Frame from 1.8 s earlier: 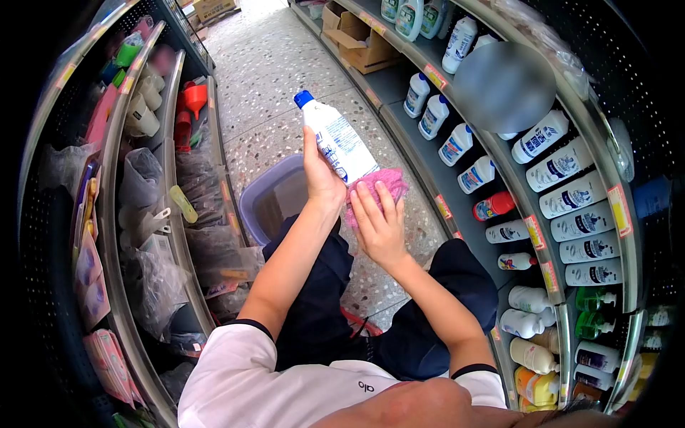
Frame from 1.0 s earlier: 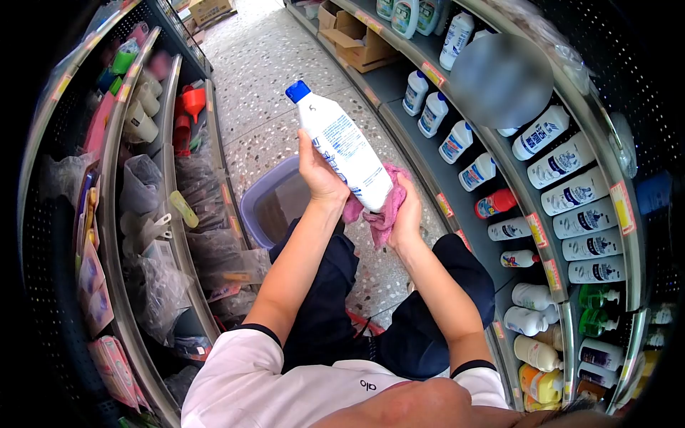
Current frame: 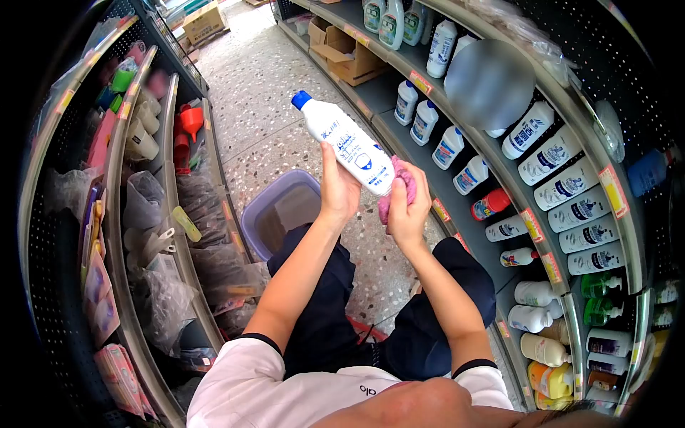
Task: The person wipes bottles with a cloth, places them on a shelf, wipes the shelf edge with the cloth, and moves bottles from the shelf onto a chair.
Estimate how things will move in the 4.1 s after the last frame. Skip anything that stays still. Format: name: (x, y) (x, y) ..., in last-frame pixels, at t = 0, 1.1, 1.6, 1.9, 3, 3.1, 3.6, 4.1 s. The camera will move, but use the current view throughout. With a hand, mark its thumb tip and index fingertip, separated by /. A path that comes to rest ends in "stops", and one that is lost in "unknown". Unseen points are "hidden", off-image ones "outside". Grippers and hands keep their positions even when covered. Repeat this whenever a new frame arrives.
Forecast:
white bottle with blue cap: (347, 143) (338, 157) (352, 159) (362, 158) (377, 177) (375, 174) (365, 167) (374, 173)
pink cloth: (397, 189) (393, 218) (406, 198) (377, 202) (384, 186) (387, 193) (389, 216) (395, 214)
left hand: (319, 143)/(347, 128) (300, 141)/(344, 125) (327, 141)/(353, 136) (343, 144)/(364, 141) (351, 153)/(390, 156) (351, 155)/(384, 156) (338, 145)/(375, 143) (342, 152)/(384, 148)
right hand: (397, 179)/(401, 162) (394, 186)/(380, 188) (405, 202)/(397, 179) (377, 236)/(361, 221) (381, 211)/(367, 189) (378, 221)/(364, 202) (390, 239)/(373, 225) (396, 221)/(383, 204)

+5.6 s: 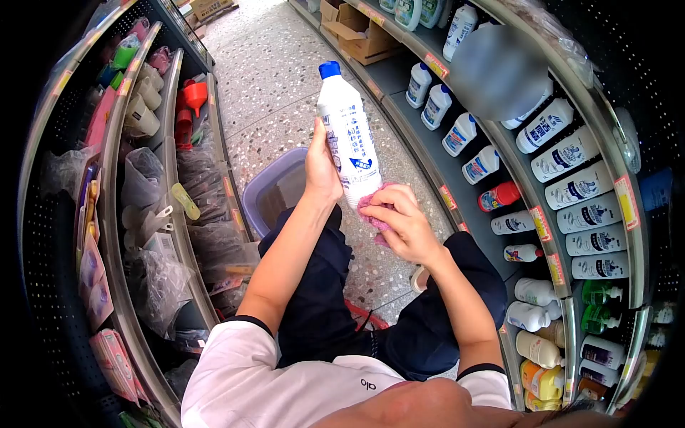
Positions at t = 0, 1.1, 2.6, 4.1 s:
white bottle with blue cap: (349, 141) (366, 151) (344, 142) (403, 188)
pink cloth: (378, 210) (432, 180) (413, 187) (429, 151)
left hand: (316, 120)/(351, 110) (339, 121)/(373, 121) (298, 119)/(342, 108) (389, 158)/(419, 164)
right hand: (381, 224)/(367, 212) (440, 192)/(426, 184) (425, 170)/(415, 157) (430, 162)/(434, 142)

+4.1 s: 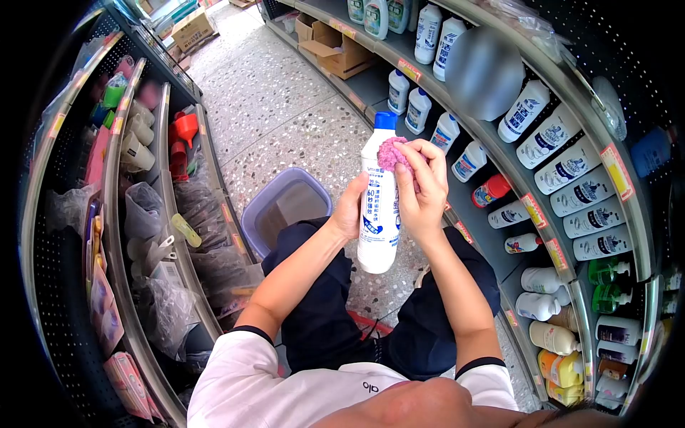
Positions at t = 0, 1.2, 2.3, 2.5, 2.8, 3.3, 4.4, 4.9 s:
white bottle with blue cap: (379, 195) (302, 166) (405, 126) (405, 107) (391, 52) (395, 12) (409, 28) (411, 24)
pink cloth: (395, 156) (383, 205) (407, 170) (409, 152) (422, 135) (429, 132) (437, 137) (437, 139)
left hand: (361, 169)/(393, 170) (267, 147)/(312, 131) (403, 160)/(383, 122) (406, 142)/(384, 107) (393, 78)/(372, 50) (401, 23)/(382, 12) (409, 21)/(407, 16) (397, 81)/(395, 73)
right hand: (398, 167)/(398, 147) (381, 200)/(371, 187) (395, 168)/(413, 139) (398, 149)/(414, 117) (413, 118)/(435, 95) (424, 120)/(441, 103) (433, 133)/(448, 114) (434, 132)/(447, 115)

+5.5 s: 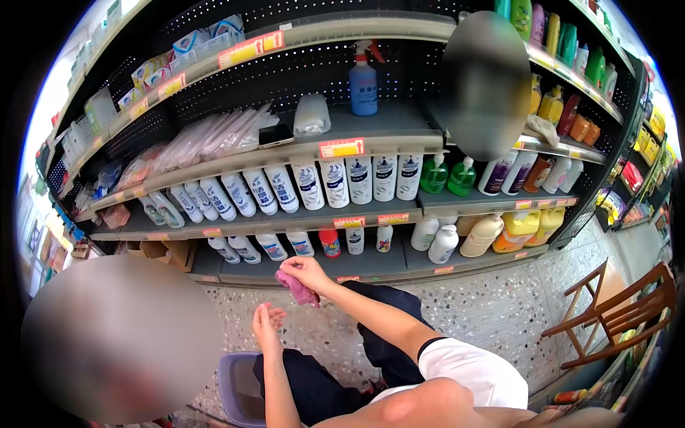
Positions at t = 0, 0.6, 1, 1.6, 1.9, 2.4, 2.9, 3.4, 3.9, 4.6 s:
pink cloth: (298, 286) (370, 280) (391, 308) (364, 343) (373, 338) (391, 324) (400, 303) (428, 248) (448, 247) (624, 220)
left hand: (260, 305)/(269, 304) (281, 316)/(284, 311) (300, 337)/(295, 327) (325, 370)/(326, 365) (348, 362)/(347, 358) (355, 343)/(352, 336) (339, 328)/(336, 319) (366, 285)/(365, 277) (362, 282)/(362, 276) (551, 214)/(547, 209)
right hand: (283, 268)/(283, 265) (384, 258)/(374, 256) (407, 289)/(395, 281) (372, 325)/(359, 320) (383, 320)/(370, 312) (406, 310)/(391, 295) (415, 288)/(402, 275) (437, 238)/(429, 231) (456, 240)/(449, 236) (635, 216)/(625, 212)

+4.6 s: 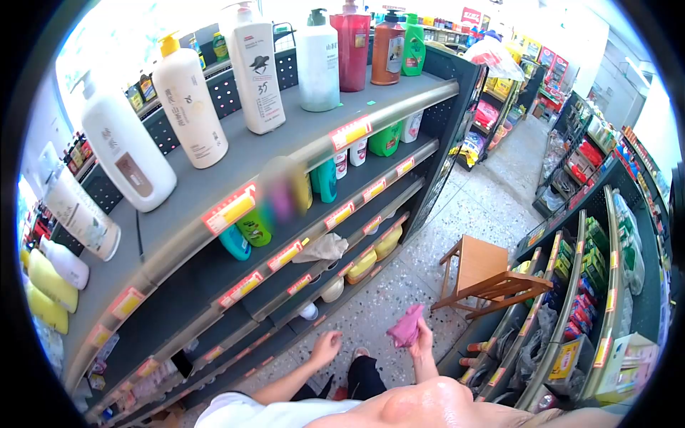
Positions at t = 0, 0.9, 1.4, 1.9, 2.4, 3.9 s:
pink cloth: (406, 326) (378, 281) (257, 248) (168, 246) (142, 262) (152, 267)
left hand: (339, 342)/(338, 335) (304, 323)/(302, 315) (244, 327)/(241, 319) (184, 338)/(180, 329) (184, 328)/(183, 320) (191, 357)/(173, 368)
right hand: (419, 319)/(412, 311) (390, 264)/(376, 253) (260, 239)/(255, 213) (177, 253)/(159, 242) (154, 275)/(136, 264) (162, 275)/(141, 267)

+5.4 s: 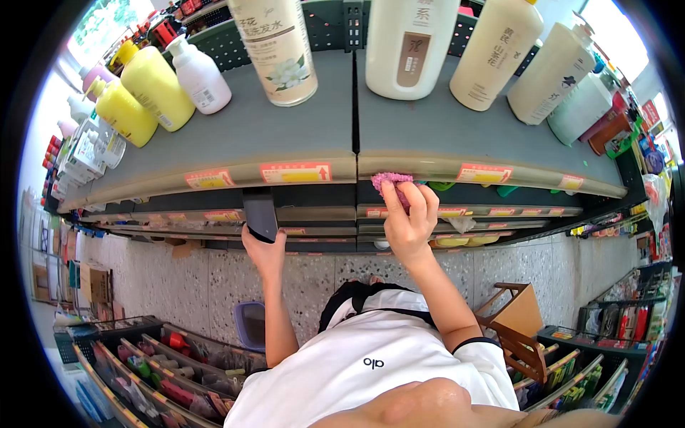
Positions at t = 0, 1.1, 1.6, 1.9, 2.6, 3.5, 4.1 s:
pink cloth: (393, 186) (401, 177) (455, 181) (481, 180) (416, 164) (510, 176) (439, 181)
black smartphone: (260, 215) (270, 209) (271, 209) (272, 209) stops
left hand: (279, 230)/(245, 223) (286, 225)/(252, 218) (285, 218)/(248, 210) (285, 221)/(250, 213) (384, 212)/(387, 185) unknown
right hand: (392, 197)/(386, 183) (398, 190)/(397, 170) (455, 187)/(458, 165) (477, 188)/(486, 166) (409, 186)/(413, 157) (505, 179)/(517, 162) (430, 196)/(445, 173)

